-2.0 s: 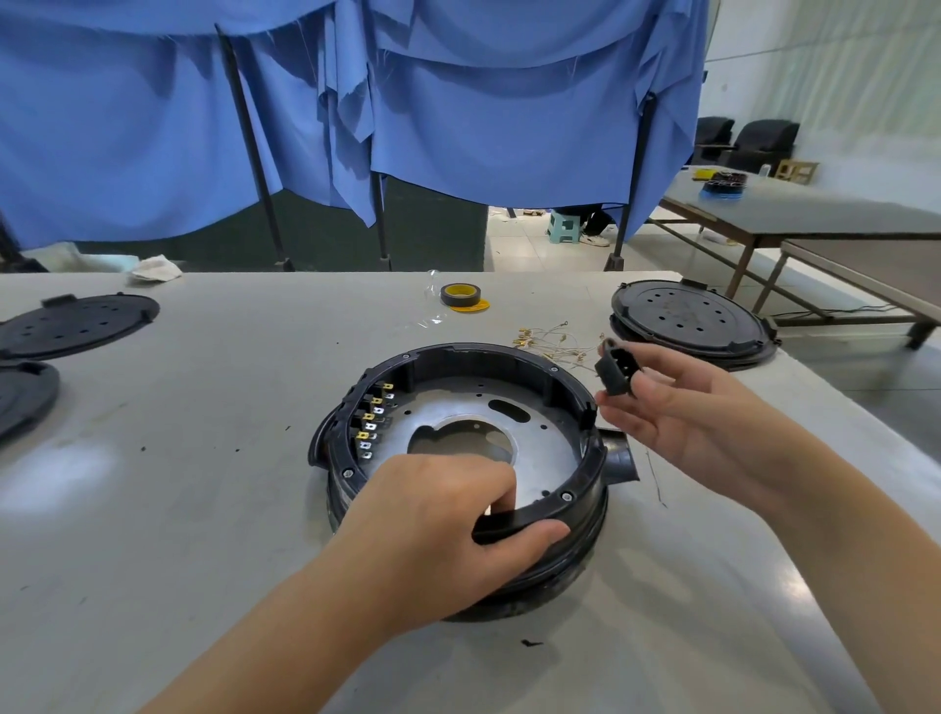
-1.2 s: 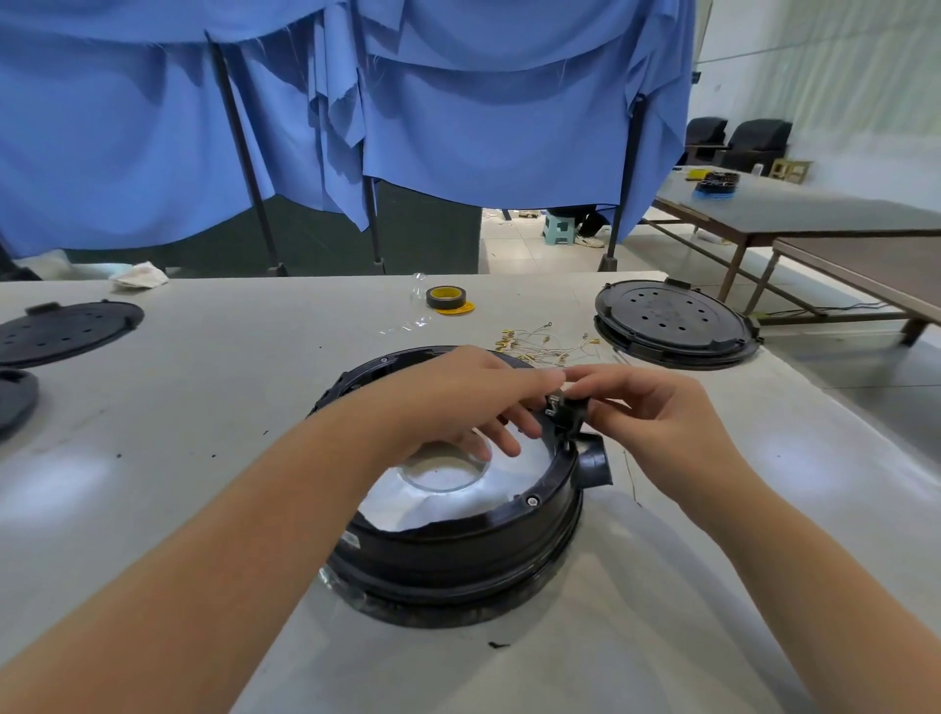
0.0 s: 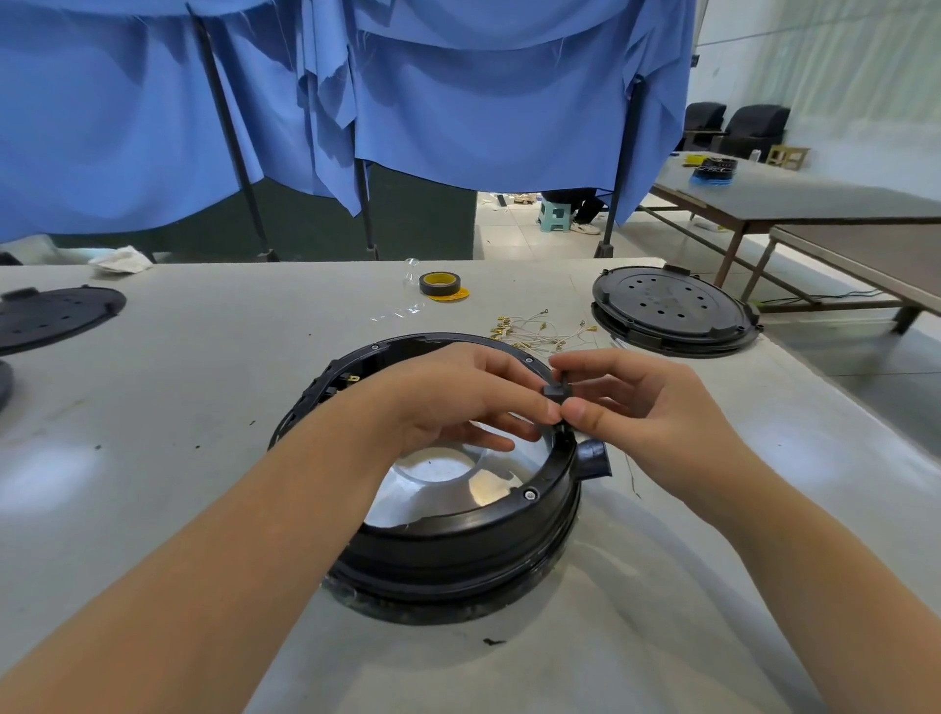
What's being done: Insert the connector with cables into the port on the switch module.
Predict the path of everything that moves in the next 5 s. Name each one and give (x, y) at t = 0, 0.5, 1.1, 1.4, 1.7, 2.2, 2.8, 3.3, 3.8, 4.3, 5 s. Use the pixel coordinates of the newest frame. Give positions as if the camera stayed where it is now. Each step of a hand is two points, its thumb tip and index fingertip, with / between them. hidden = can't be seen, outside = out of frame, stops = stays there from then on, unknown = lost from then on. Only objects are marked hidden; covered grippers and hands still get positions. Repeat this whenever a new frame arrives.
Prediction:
round black casing with metal plate: (432, 468) (432, 468) (432, 468) (432, 468) (433, 465) (433, 466) (433, 467) (433, 467) (433, 469) (434, 467) (486, 465)
small black switch module: (556, 397) (556, 401) (558, 412) (557, 415) (556, 414) (555, 420) (555, 422) (552, 430) (554, 429) (555, 431) (600, 428)
left hand: (555, 418)/(554, 396) (555, 423)/(552, 404) (561, 396)/(554, 413) (563, 398)/(553, 413) (561, 400)/(551, 413) (557, 400)/(552, 418) (544, 418)/(557, 439) (544, 425)/(556, 438) (558, 419)/(558, 437) (560, 425)/(564, 438) (436, 310)/(441, 313)
right hand: (560, 409)/(552, 361) (556, 407)/(549, 373) (568, 382)/(549, 375) (551, 384)/(543, 373) (549, 387)/(537, 367) (554, 395)/(536, 370) (555, 410)/(536, 371) (554, 420)/(534, 371) (558, 412)/(540, 372) (563, 413)/(542, 369) (613, 393)/(567, 356)

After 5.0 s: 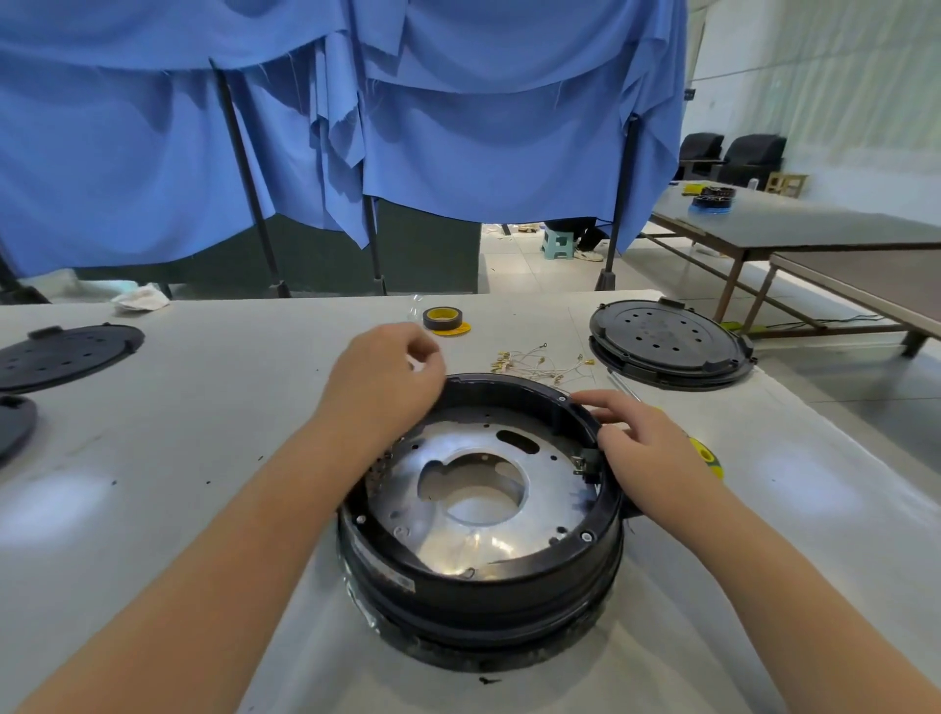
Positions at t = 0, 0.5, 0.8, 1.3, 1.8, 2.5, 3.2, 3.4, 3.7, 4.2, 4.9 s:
white cable harness with brass connectors: hidden hidden hidden (502, 362) (530, 319) (479, 282) (440, 435) (441, 442) (444, 453) (449, 477) (448, 487)
left hand: (435, 352)/(441, 354) (409, 403)/(448, 386) (420, 388)/(446, 384) (432, 373)/(434, 400) (432, 372)/(434, 399) (403, 302)/(438, 344) (436, 403)/(460, 393) (438, 415)/(465, 400) (443, 428)/(470, 407) (450, 434)/(471, 422) (440, 391)/(447, 379)
right hand: (606, 431)/(561, 395) (575, 378)/(551, 370) (518, 367)/(514, 368) (509, 372)/(513, 377) (530, 312)/(531, 319) (513, 266)/(511, 271) (457, 405)/(460, 405) (466, 389)/(471, 384) (475, 396)/(485, 388) (500, 455)/(500, 457) (457, 443)/(452, 436)

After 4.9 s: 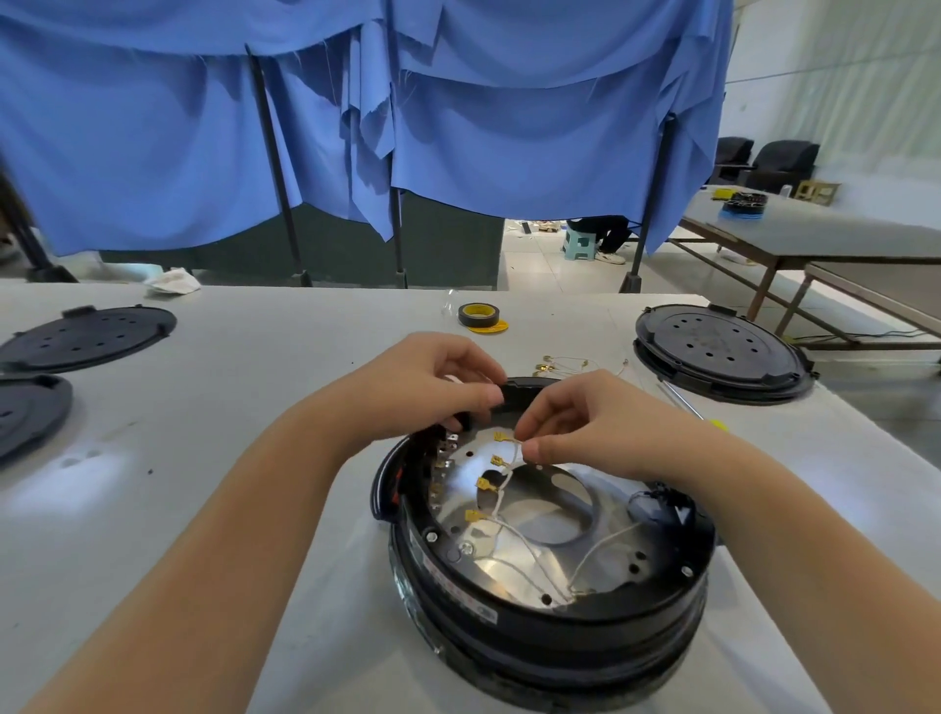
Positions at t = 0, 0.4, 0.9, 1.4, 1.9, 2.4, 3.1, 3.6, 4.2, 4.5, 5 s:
round black casing with metal plate: (545, 526) (547, 529) (564, 540) stops
white cable harness with brass connectors: (507, 498) (503, 509) (500, 527) stops
left hand: (501, 393)/(507, 381) (454, 401)/(443, 410) (454, 424)/(452, 422) (451, 422)/(444, 424) (450, 422)/(446, 427) (448, 420)/(446, 426) (451, 420)/(445, 437) (453, 421)/(450, 420) stops
right hand: (517, 451)/(512, 442) (503, 454)/(498, 455) (463, 461)/(470, 465) (475, 456)/(475, 457) (473, 457)/(473, 461) (466, 457)/(466, 461) (482, 452)/(506, 485) (477, 483)/(489, 498) (474, 483)/(479, 493) (469, 483)/(475, 495) (465, 481)/(473, 494)

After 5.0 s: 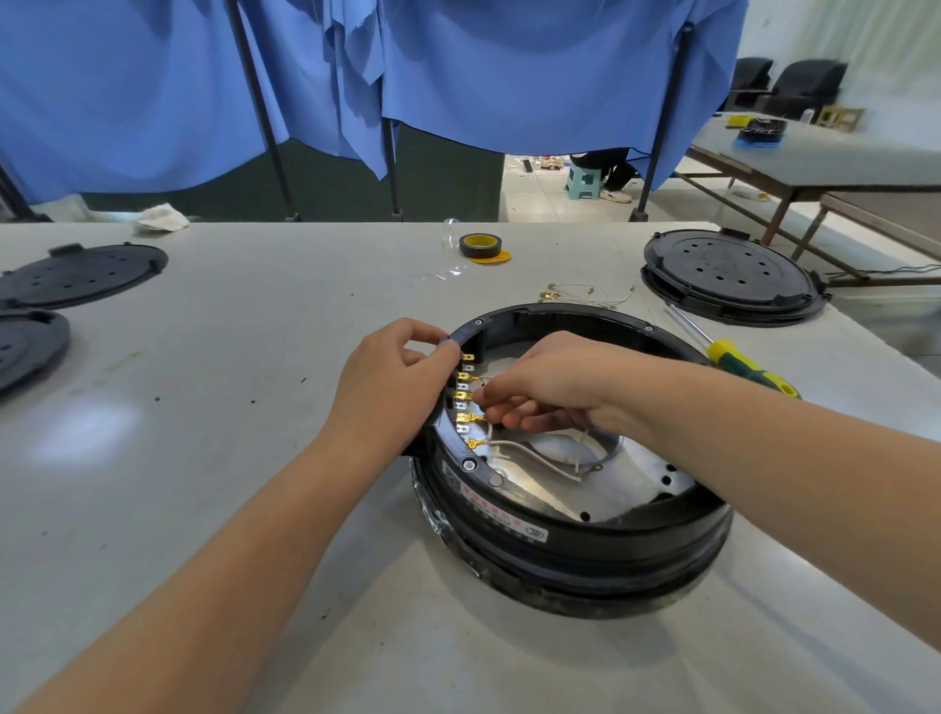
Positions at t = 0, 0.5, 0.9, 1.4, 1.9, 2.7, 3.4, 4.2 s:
white cable harness with brass connectors: (501, 440) (503, 441) (502, 442) (484, 432) (480, 426) (476, 416) (501, 444) (501, 442)
right hand: (470, 398)/(479, 411) (470, 397)/(476, 407) (467, 398)/(481, 412) (471, 432)/(482, 421) (459, 454)/(476, 447) (454, 439)/(482, 448) (478, 402)/(472, 408) (465, 409)/(464, 415)

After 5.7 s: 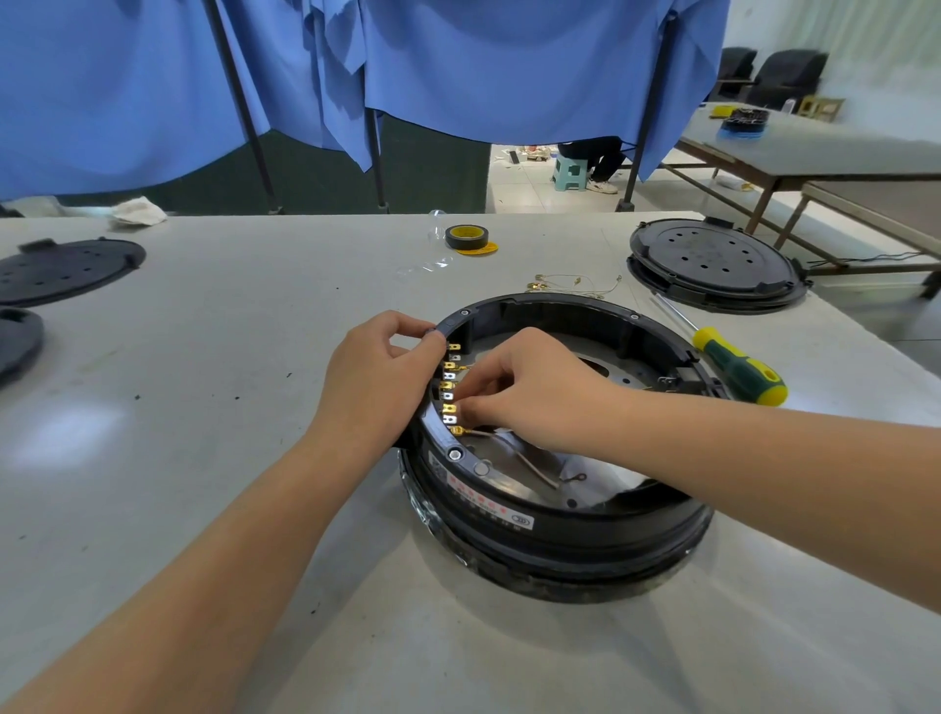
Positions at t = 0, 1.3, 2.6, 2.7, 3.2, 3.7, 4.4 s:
white cable harness with brass connectors: (490, 433) (462, 410) (492, 431) (492, 431) (492, 431) (545, 463) (552, 471)
left hand: (440, 332)/(443, 333) (435, 332)/(441, 339) (441, 331)/(441, 337) (441, 331)/(441, 337) (562, 365)/(561, 353) (638, 388)/(632, 388) (651, 393)/(670, 405)
right hand: (445, 407)/(443, 411) (443, 431)/(455, 442) (630, 302)/(614, 299) (636, 319)/(619, 314) (684, 352)/(641, 314) (673, 343)/(635, 317) (673, 342)/(639, 321)

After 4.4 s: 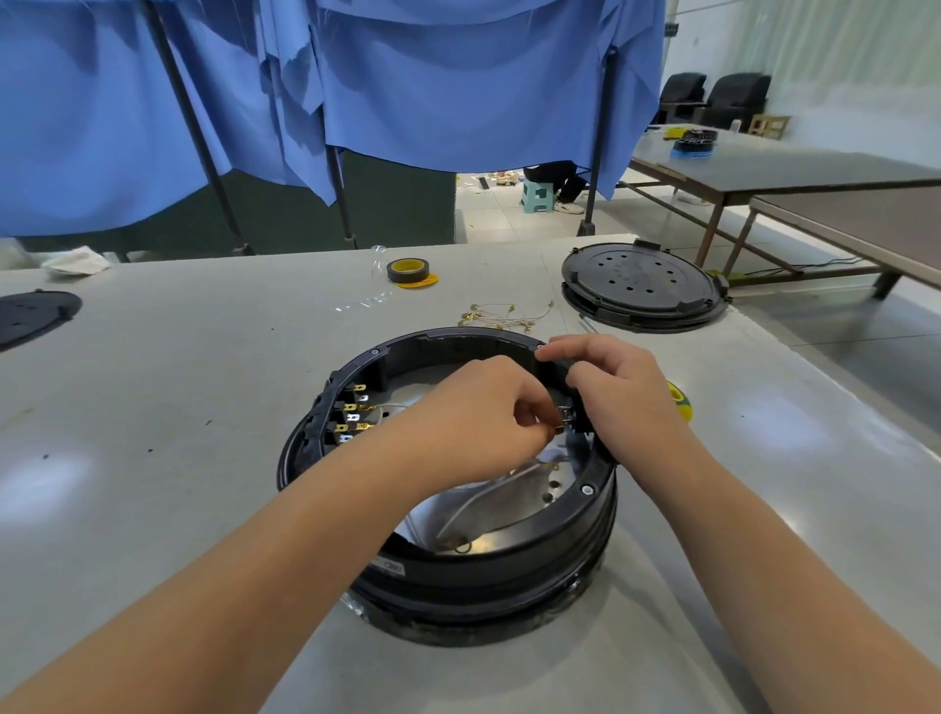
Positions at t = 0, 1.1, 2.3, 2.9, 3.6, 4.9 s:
round black casing with metal plate: (453, 470) (452, 469) (456, 473) (464, 467) (480, 468) (446, 469)
white cable harness with brass connectors: (468, 505) (450, 530) (463, 520) (399, 482) stops
white cable harness with brass connectors: (498, 317) (498, 317) (498, 317) (498, 317) (468, 322) (419, 345)
left hand: (549, 422)/(570, 432) (550, 412)/(553, 423) (564, 414)/(554, 408) (402, 327)/(411, 327) (400, 327)/(411, 336) (413, 298)/(412, 327)
right hand: (575, 369)/(537, 351) (575, 381)/(533, 339) (577, 379)/(538, 341) (528, 316)/(508, 316) (469, 324)/(459, 323) (401, 390)/(384, 389)

